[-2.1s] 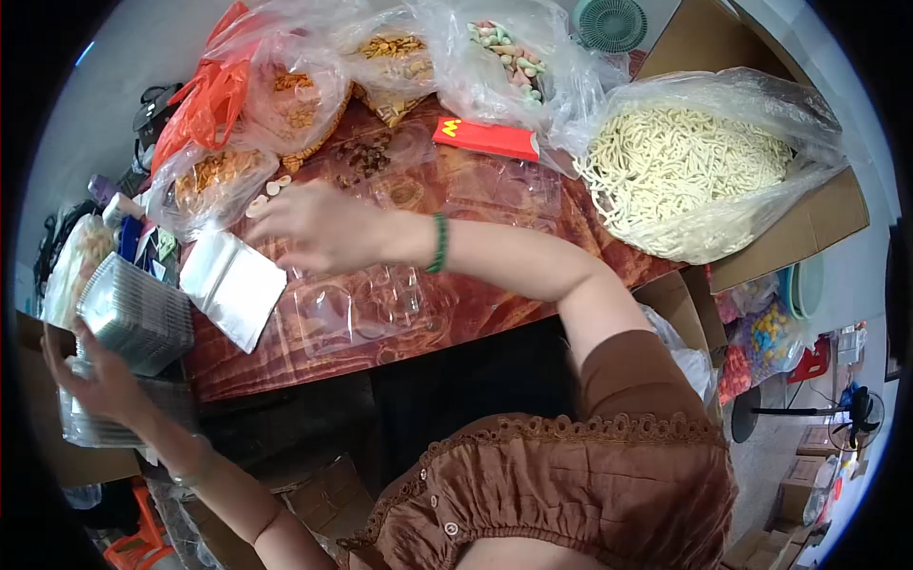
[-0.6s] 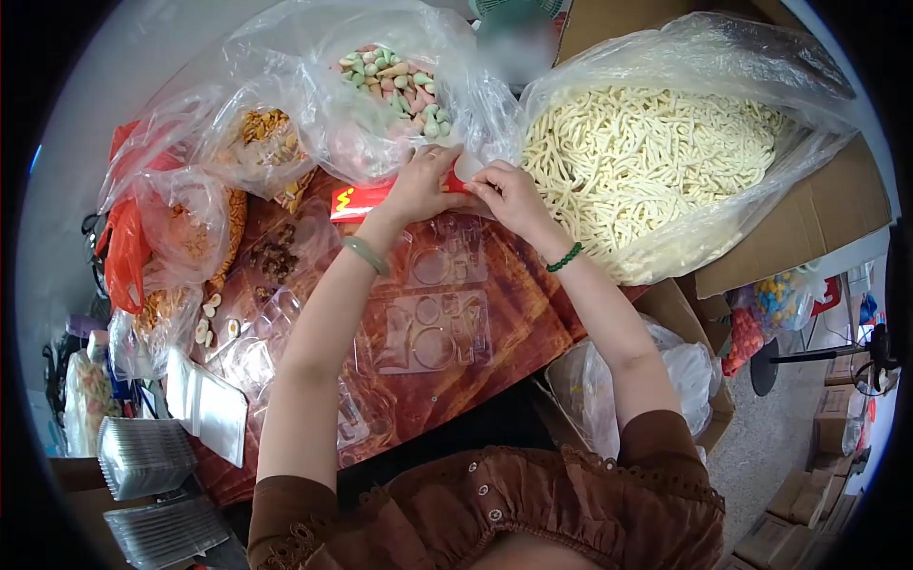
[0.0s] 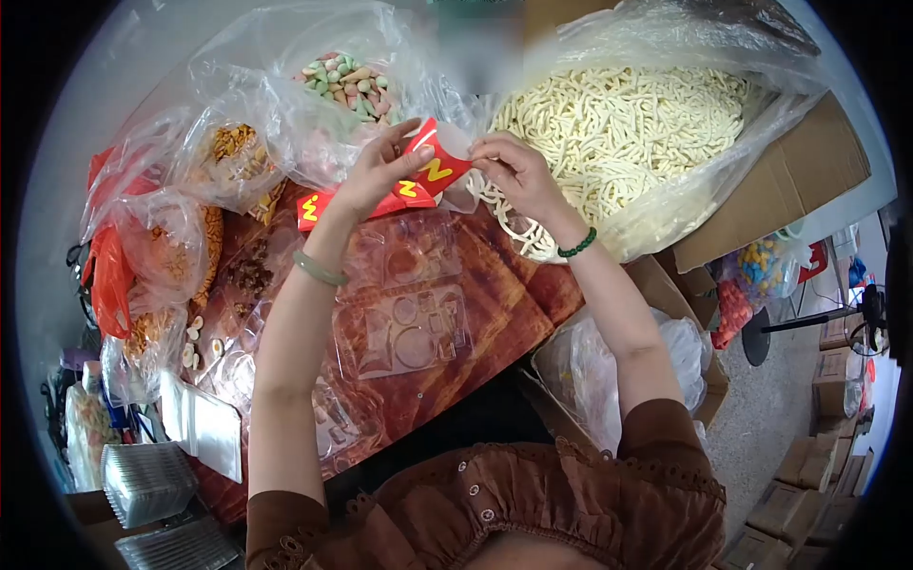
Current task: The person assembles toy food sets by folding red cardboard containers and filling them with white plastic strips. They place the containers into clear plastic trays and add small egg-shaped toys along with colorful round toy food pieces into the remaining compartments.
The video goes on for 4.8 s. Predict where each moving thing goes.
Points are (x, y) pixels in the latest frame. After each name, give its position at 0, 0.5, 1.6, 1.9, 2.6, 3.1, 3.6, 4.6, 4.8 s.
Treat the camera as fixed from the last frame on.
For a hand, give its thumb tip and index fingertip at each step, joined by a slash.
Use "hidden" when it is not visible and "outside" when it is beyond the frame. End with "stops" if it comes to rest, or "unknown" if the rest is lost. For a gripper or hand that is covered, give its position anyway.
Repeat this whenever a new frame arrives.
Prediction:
red fry carton: (438, 158) (469, 241) (502, 259) (512, 257) (524, 224) (523, 211) (521, 212) (509, 211) (505, 209)
bunch of white plastic strips: hidden (519, 194) (525, 173) (520, 193) (544, 166) (527, 177) (519, 185) (509, 185) (506, 185)
left hand: (428, 149)/(421, 126) (457, 223)/(463, 212) (500, 250)/(502, 239) (511, 244)/(513, 237) (526, 224)/(524, 210) (529, 212)/(520, 192) (526, 214)/(515, 191) (520, 216)/(509, 186) (507, 217)/(501, 192)
right hand: (481, 165)/(477, 158) (531, 202)/(531, 176) (538, 181)/(528, 163) (526, 203)/(544, 186) (555, 178)/(563, 169) (533, 185)/(536, 169) (531, 188)/(526, 177) (524, 200)/(517, 189) (532, 180)/(536, 171)

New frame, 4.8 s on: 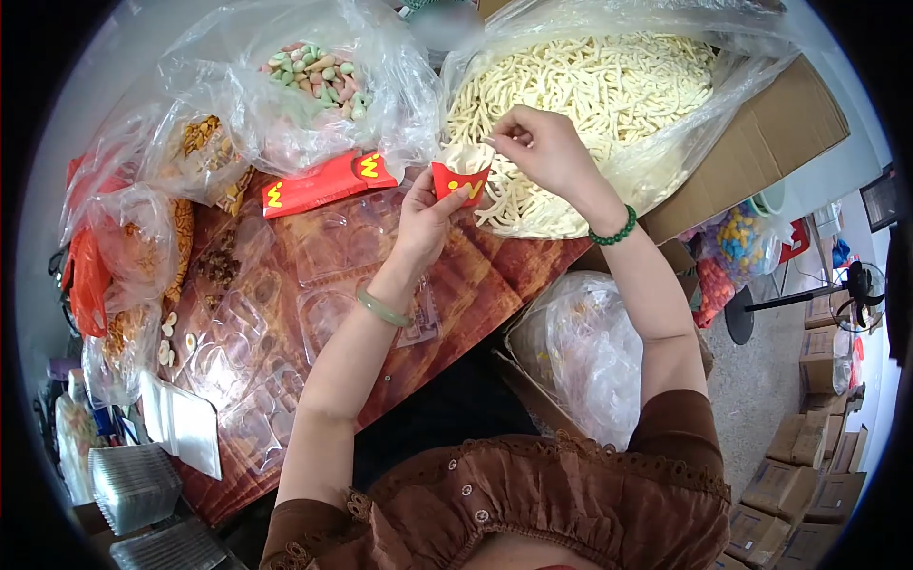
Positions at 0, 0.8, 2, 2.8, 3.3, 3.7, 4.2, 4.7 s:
stack of red fry cartons: (328, 181) (328, 181) (328, 181) (328, 181) (302, 189) (316, 179) stops
red fry carton: (461, 178) (433, 205) (377, 231) (304, 255) (321, 247) stops
red fry carton: hidden hidden hidden (360, 176) (367, 168) (374, 176) (314, 207) (412, 140)
bunch of white plastic strips: (464, 157) (437, 182) (384, 206) (303, 226) hidden hidden hidden hidden
left hand: (465, 188)/(459, 164) (438, 211)/(431, 186) (399, 235)/(387, 205) (317, 266)/(278, 218) (353, 205)/(336, 165) (369, 169)/(376, 171) (312, 207)/(310, 199) (402, 136)/(417, 131)
right hand: (487, 148)/(491, 139) (482, 151)/(482, 149) (411, 218)/(403, 206) (315, 241)/(319, 234) (386, 180)/(396, 174) (425, 152)/(421, 152) (490, 145)/(484, 139) (421, 151)/(416, 143)

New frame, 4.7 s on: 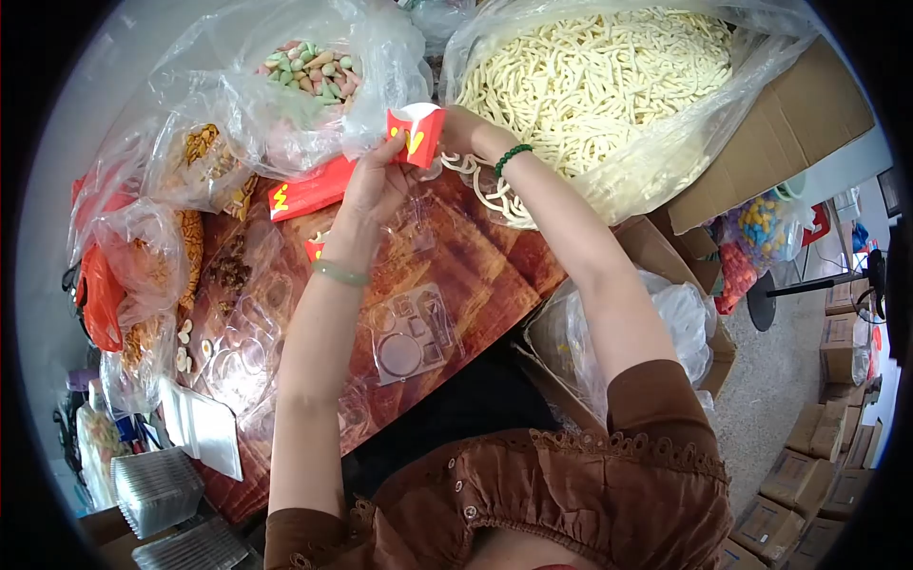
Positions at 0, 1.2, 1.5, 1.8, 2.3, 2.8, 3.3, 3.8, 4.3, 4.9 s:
red fry carton: (414, 135) (401, 145) (426, 167) (452, 184) (462, 195) (477, 192) (488, 158) (491, 159) (488, 164) (475, 158)
bunch of white plastic strips: hidden hidden (493, 151) (500, 152) (500, 129) (491, 134) (475, 122) (488, 130) stops
left hand: (403, 131)/(420, 125) (388, 141)/(394, 135) (411, 162)/(416, 154) (441, 177)/(445, 169) (453, 187)/(458, 182) (470, 185)/(472, 182) (495, 155)/(487, 147) (500, 157)/(486, 143) (493, 163)/(481, 144) (479, 162)/(465, 140)
right hand: (428, 143)/(423, 135) (489, 118)/(490, 108) (512, 148)/(511, 139) (521, 162)/(497, 135) (503, 146)/(518, 118) (505, 146)/(513, 137) (496, 132)/(500, 118) (504, 142)/(500, 135) (493, 131)/(491, 118) (513, 130)/(511, 127)

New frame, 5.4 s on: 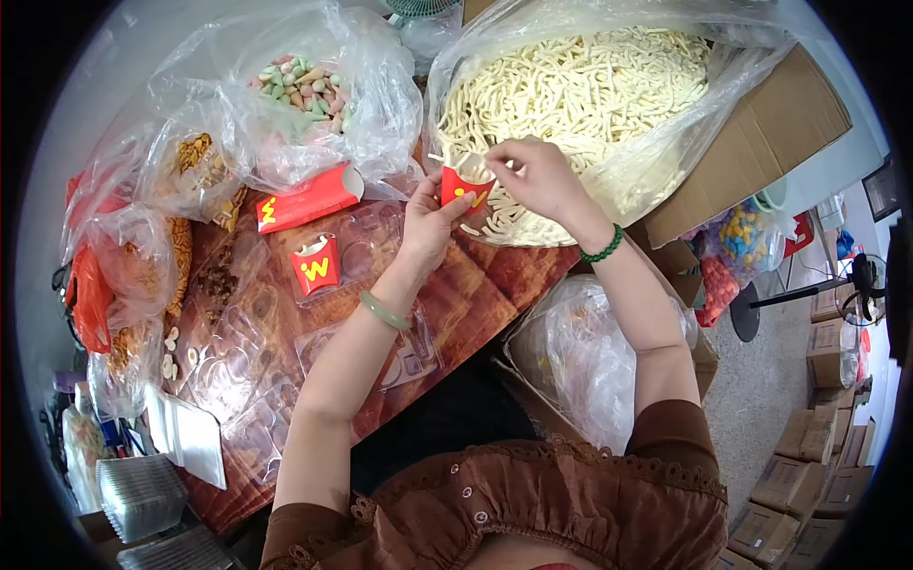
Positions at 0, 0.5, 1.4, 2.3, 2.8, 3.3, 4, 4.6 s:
stack of red fry cartons: (310, 198) (310, 198) (310, 198) (310, 198) (303, 209) (297, 212) (309, 204) (309, 204)
red fry carton: (465, 191) (468, 204) (371, 241) (354, 345) (344, 358) (344, 358) (338, 359) (313, 335)
red fry carton: hidden hidden hidden hidden (346, 196) (354, 184) (295, 204) (339, 239)
clear plastic compartment tray: (371, 351) (371, 351) (371, 351) (371, 351) (371, 351) (371, 351) (368, 381) (381, 337)
bunch of white plastic strips: (471, 170) (471, 186) hidden (272, 379) (274, 342) (274, 342) (334, 352) (331, 338)
left hand: (472, 195)/(461, 172) (472, 209)/(461, 183) (363, 264)/(350, 240) (345, 347)/(288, 301) (349, 222)/(350, 169) (352, 214)/(339, 168) (304, 220)/(281, 186) (344, 245)/(344, 225)
right hand: (491, 164)/(495, 160) (471, 175)/(470, 158) (364, 264)/(360, 253) (335, 233)/(338, 222) (360, 209)/(364, 204) (383, 195)/(387, 192) (391, 438)/(343, 380) (410, 316)/(393, 287)

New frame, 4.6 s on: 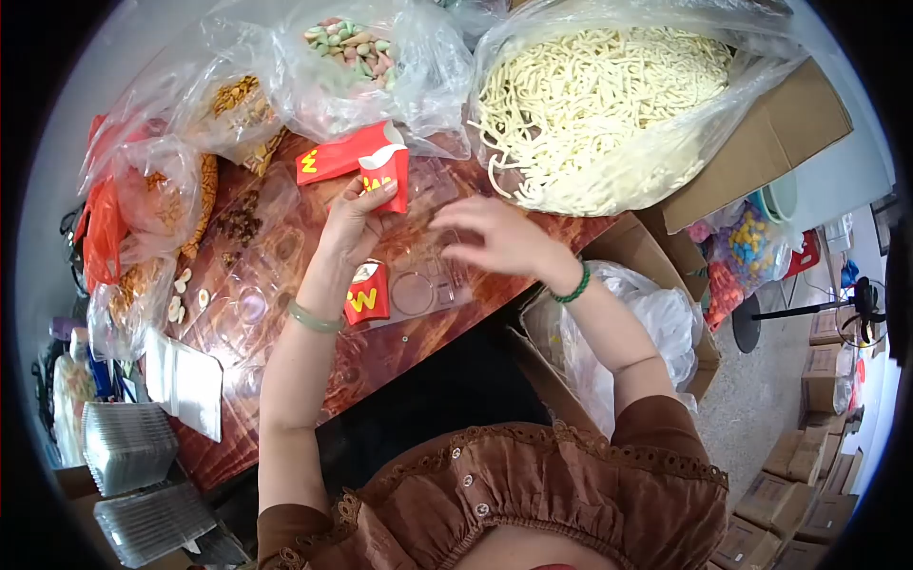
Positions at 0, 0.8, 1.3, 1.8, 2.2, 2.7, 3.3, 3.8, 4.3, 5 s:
red fry carton: (384, 178) (467, 173) (478, 179) (477, 185) (482, 183) (498, 179) (509, 137) (514, 136) (513, 134) (497, 148)
bunch of white plastic strips: hidden (520, 145) (498, 120) (486, 126) (504, 123) (503, 127) (518, 118) (524, 118) (523, 119) (503, 131)
left hand: (390, 182)/(390, 167) (472, 177)/(470, 161) (481, 185)/(481, 167) (481, 192)/(478, 175) (484, 188)/(482, 172) (504, 184)/(500, 168) (522, 140)/(513, 130) (528, 143)/(520, 125) (527, 144)/(518, 121) (512, 161)/(499, 130)
right hand: (448, 255)/(435, 226) (539, 154)/(534, 134) (499, 107)/(503, 104) (492, 146)/(511, 121) (512, 130)/(524, 120) (510, 133)/(522, 125) (530, 120)/(515, 106) (523, 120)/(517, 113) (527, 107)/(524, 101) (525, 122)/(529, 114)

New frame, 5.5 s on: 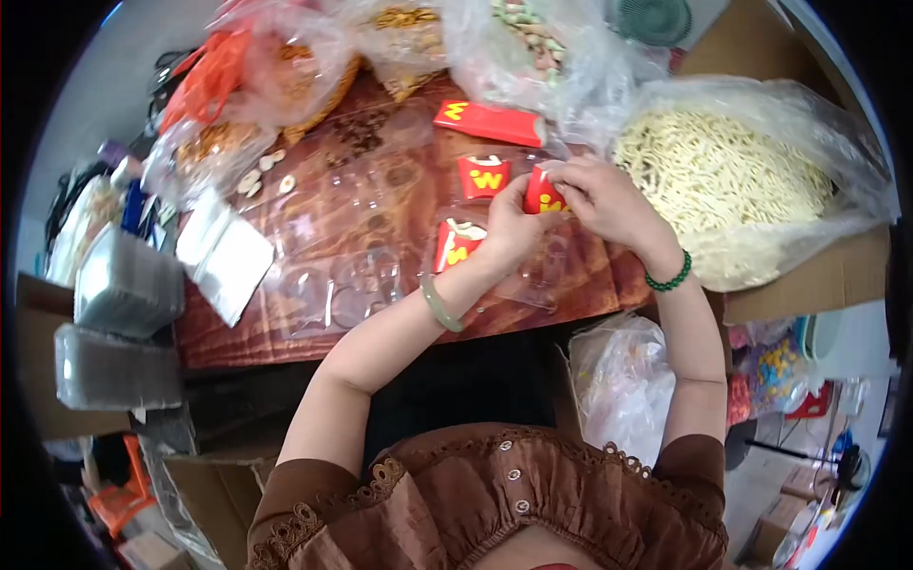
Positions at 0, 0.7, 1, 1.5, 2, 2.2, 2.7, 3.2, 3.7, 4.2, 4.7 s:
stack of red fry cartons: (489, 123) (489, 123) (489, 123) (474, 120) (466, 122) (463, 121) (462, 120) (456, 116) (458, 115) (462, 112) (450, 117)
red fry carton: (545, 191) (306, 221) stops
red fry carton: hidden hidden hidden (529, 127) (531, 124) (526, 122) (527, 121) (522, 116) (524, 113) (529, 114) (549, 107)
bunch of white plastic strips: (531, 169) (359, 188) (302, 201) stops
left hand: (563, 210)/(554, 183) (310, 242)/(260, 197) (313, 229)/(266, 182) (522, 142)/(532, 101) (533, 143)/(543, 100) (527, 145)/(540, 101) (526, 140)/(538, 97) (523, 137)/(537, 91) (522, 139)/(535, 91) (523, 139)/(540, 93) (517, 141)/(531, 88)
right hand: (565, 186)/(548, 174) (290, 213)/(290, 206) (309, 181)/(309, 165) (540, 140)/(544, 137) (550, 129)/(554, 132) (537, 132)/(541, 132) (538, 129)/(539, 130) (534, 131)/(532, 131) (535, 134)/(536, 131) (539, 134)/(537, 130) (579, 138)/(577, 127)

